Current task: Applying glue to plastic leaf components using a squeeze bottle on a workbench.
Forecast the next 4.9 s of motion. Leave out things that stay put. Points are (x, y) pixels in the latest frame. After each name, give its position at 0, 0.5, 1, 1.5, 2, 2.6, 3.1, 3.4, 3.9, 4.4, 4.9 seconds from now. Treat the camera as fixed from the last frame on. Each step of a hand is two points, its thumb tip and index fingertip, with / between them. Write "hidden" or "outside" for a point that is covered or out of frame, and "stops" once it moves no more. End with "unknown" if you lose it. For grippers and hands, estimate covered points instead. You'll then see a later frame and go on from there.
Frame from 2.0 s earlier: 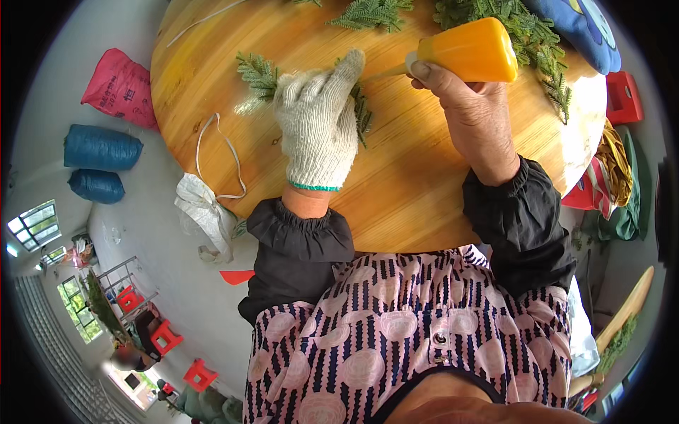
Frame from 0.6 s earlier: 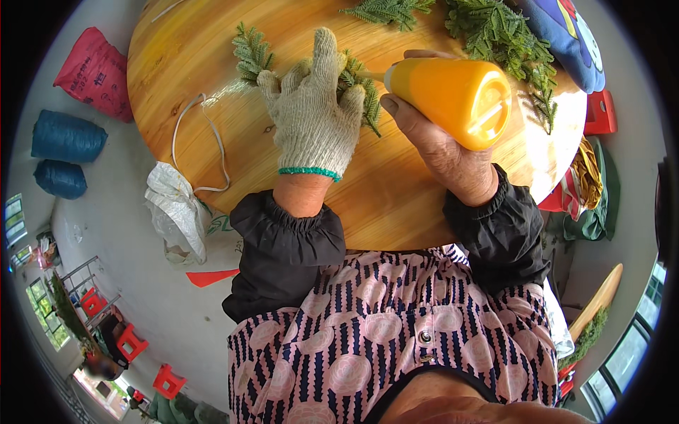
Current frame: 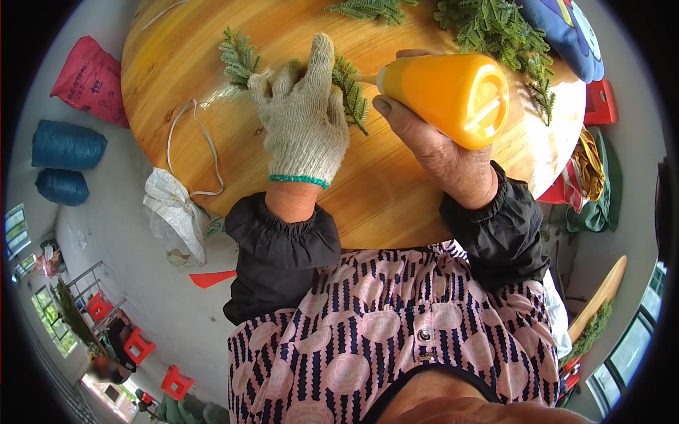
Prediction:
yellow glue squeeze bottle: (443, 93) (447, 102) (454, 104) (468, 105) (479, 114) (510, 85) (526, 57) (524, 52) (525, 52) (514, 55) (476, 50)
green plastic fir sprig: (349, 88) (349, 89) (351, 90) (351, 92) (351, 96) (346, 91) (320, 79) (304, 71) (273, 59) stops
green plastic fir sprig: (368, 8) (368, 8) (368, 8) (368, 8) (368, 8) (368, 8) (368, 8) (368, 8) (368, 76) stops
left hand: (331, 91)/(323, 40) (331, 90)/(325, 43) (330, 89)/(326, 43) (333, 88)/(327, 45) (331, 88)/(328, 45) (321, 90)/(323, 48) (289, 83)/(289, 44) (316, 26)/outside (362, 108)/(351, 63) (347, 66)/(345, 10) (350, 68)/(338, 8)
right hand: (390, 118)/(381, 105) (393, 128)/(381, 114) (397, 131)/(386, 117) (398, 141)/(390, 132) (413, 153)/(417, 124) (466, 108)/(463, 69) (488, 56)/(484, 44) (488, 46)/(481, 40) (489, 42)/(489, 32) (464, 54)/(471, 34) (421, 60)/(432, 40)

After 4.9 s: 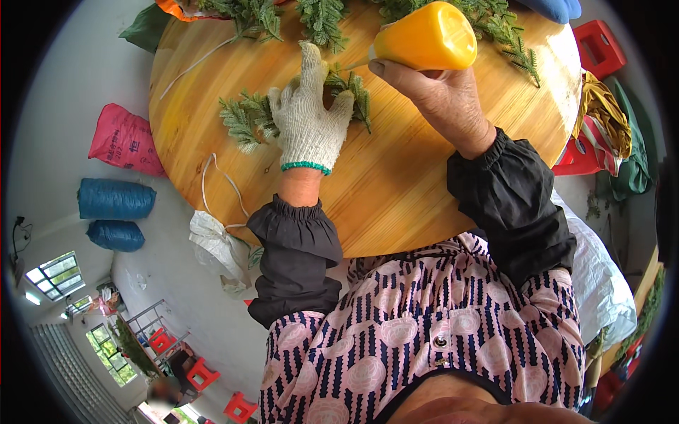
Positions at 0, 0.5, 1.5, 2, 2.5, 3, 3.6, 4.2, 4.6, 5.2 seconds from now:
yellow glue squeeze bottle: (424, 39) (418, 38) (432, 46) (432, 56) (440, 61) (436, 73) (503, 24) (473, 9) (486, 8) (493, 19)
green plastic fir sprig: (355, 95) (357, 95) (357, 95) (355, 99) (356, 98) (348, 103) (348, 102) hidden hidden (277, 84)
broad green plastic fir sprig: hidden hidden hidden hidden hidden hidden hidden (310, 19) (318, 8) (321, 63)
left hand: (340, 94)/(307, 45) (342, 96)/(309, 48) (343, 97)/(315, 51) (341, 96)/(330, 56) (346, 91)/(333, 55) (339, 92)/(328, 52) (336, 88)/(324, 52) (282, 69)/(260, 43) (313, 44)/(290, 17) (312, 100)/(291, 71)
right hand: (377, 71)/(381, 47) (373, 72)/(377, 48) (398, 64)/(412, 21) (382, 100)/(385, 63) (393, 118)/(390, 60) (396, 128)/(399, 63) (456, 28)/outside (422, 28)/(422, 24) (433, 10)/(430, 8) (442, 12)/(442, 7)

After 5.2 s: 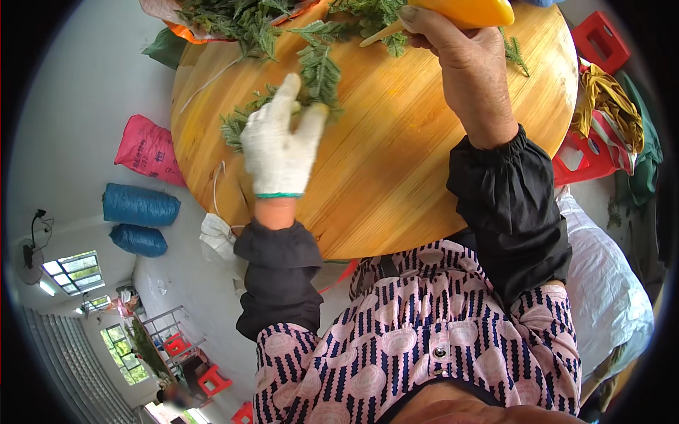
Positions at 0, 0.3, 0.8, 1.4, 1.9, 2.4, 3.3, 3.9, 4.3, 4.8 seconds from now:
yellow glue squeeze bottle: (467, 11) (475, 14) (486, 16) hidden hidden hidden (443, 90) (452, 99) (456, 89) (456, 83)
green plastic fir sprig: hidden (325, 73) (286, 87) (346, 125) (337, 123) (327, 122) (344, 111) (351, 110) (327, 148) (330, 146)
broad green plastic fir sprig: (320, 76) (329, 87) (327, 85) (375, 134) (344, 94) (371, 133) (376, 137) (376, 136) (362, 125) (353, 94)
left hand: (315, 111)/(295, 85) (337, 99)/(312, 75) (238, 88)/(236, 53) (325, 128)/(332, 91) (297, 96)/(301, 78) (296, 143)/(279, 115) (346, 144)/(303, 112) (363, 134)/(313, 102) (340, 182)/(296, 148) (321, 157)/(285, 126)
right hand: (414, 12)/(416, 8) (416, 10)/(419, 5) outside (415, 0)/(420, 4) outside (399, 10)/(398, 6) (419, 80)/(405, 80) (436, 84)/(416, 86) (426, 80)/(414, 76) (423, 82)/(417, 78)

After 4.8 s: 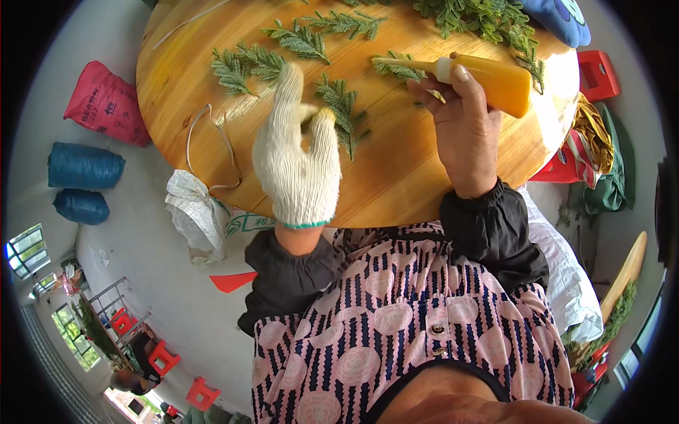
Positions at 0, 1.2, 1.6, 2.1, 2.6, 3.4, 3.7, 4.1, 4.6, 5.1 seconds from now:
yellow glue squeeze bottle: (490, 84) (440, 84) (446, 90) (449, 102) (450, 126) (460, 150) (474, 170) (469, 170) (478, 165) (482, 179)
green plastic fir sprig: (342, 109) (356, 114) (358, 115) (356, 116) (356, 116) (356, 114) (357, 113) (360, 112) (373, 121) (377, 121)
left hand: (328, 119)/(294, 77) (345, 112)/(323, 61) (345, 111)/(334, 69) (339, 107)/(336, 73) (342, 105)/(338, 73) (339, 103)/(337, 72) (342, 103)/(338, 73) (342, 100)/(335, 69) (351, 113)/(372, 84) (361, 108)/(374, 92)
right hand: (461, 73)/(452, 66) (383, 112)/(384, 88) (387, 118)/(385, 99) (395, 128)/(391, 112) (387, 147)/(390, 122) (407, 166)/(396, 159) (406, 186)/(405, 170) (400, 179)/(408, 172) (414, 173)/(423, 166) (422, 181)/(437, 153)

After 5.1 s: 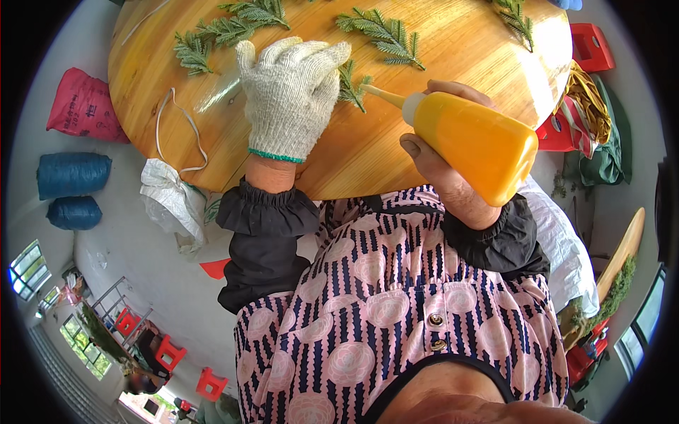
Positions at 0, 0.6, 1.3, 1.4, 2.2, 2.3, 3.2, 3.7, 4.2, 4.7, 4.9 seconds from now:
yellow glue squeeze bottle: (473, 140) (465, 136) (469, 145) (465, 138) (475, 147) (475, 148) (512, 145) (523, 92) (520, 81) (520, 69) (518, 74)
green plastic fir sprig: (351, 85) (353, 84) (353, 85) (353, 85) (355, 85) (354, 85) (345, 84) (238, 83) stops
slender green plastic fir sprig: outside outside outside outside outside outside outside outside outside (292, 46) (291, 50)
right hand: (402, 144)/(418, 111) (390, 139)/(401, 105) (393, 146)/(409, 110) (389, 142)/(401, 108) (397, 148)/(408, 117) (397, 148)/(410, 116) (441, 148)/(455, 120) (507, 85)/(489, 66) (508, 74)/(488, 58) (506, 61)/(487, 48) (506, 65)/(485, 50)

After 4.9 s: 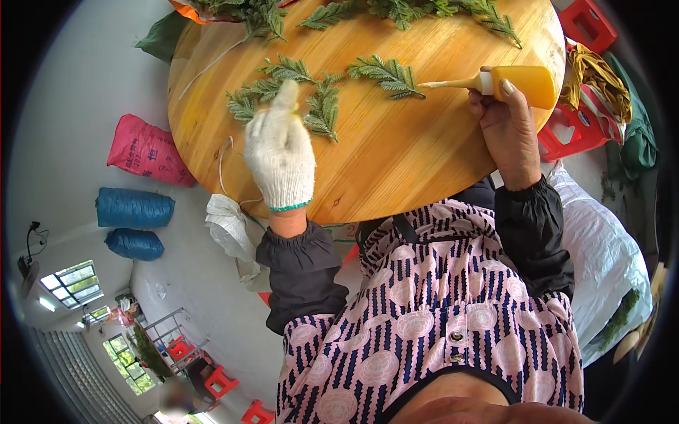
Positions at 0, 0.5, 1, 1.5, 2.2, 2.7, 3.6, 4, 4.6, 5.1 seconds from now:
yellow glue squeeze bottle: (520, 85) (503, 85) (456, 91) (447, 82) (447, 95) (439, 96) (455, 122) (464, 124) (477, 137) (492, 139)
slender green plastic fir sprig: (324, 108) (361, 116) (379, 113) (391, 110) (387, 111) (382, 110) (380, 113) (377, 113) (370, 112) (366, 113)
left hand: (288, 119)/(292, 85) (340, 115)/(329, 72) (369, 109)/(345, 55) (387, 108)/(343, 51) (386, 106)/(353, 53) (383, 106)/(348, 54) (373, 112)/(355, 62) (368, 112)/(354, 64) (360, 112)/(348, 63) (355, 111)/(351, 69)
right hand: (506, 81)/(486, 71) (468, 95)/(455, 66) (407, 118)/(400, 104) (408, 108)/(393, 102) (403, 123)/(396, 108) (389, 122)/(399, 92) (414, 144)/(403, 136) (422, 150)/(409, 143) (433, 160)/(420, 150) (448, 158)/(434, 144)

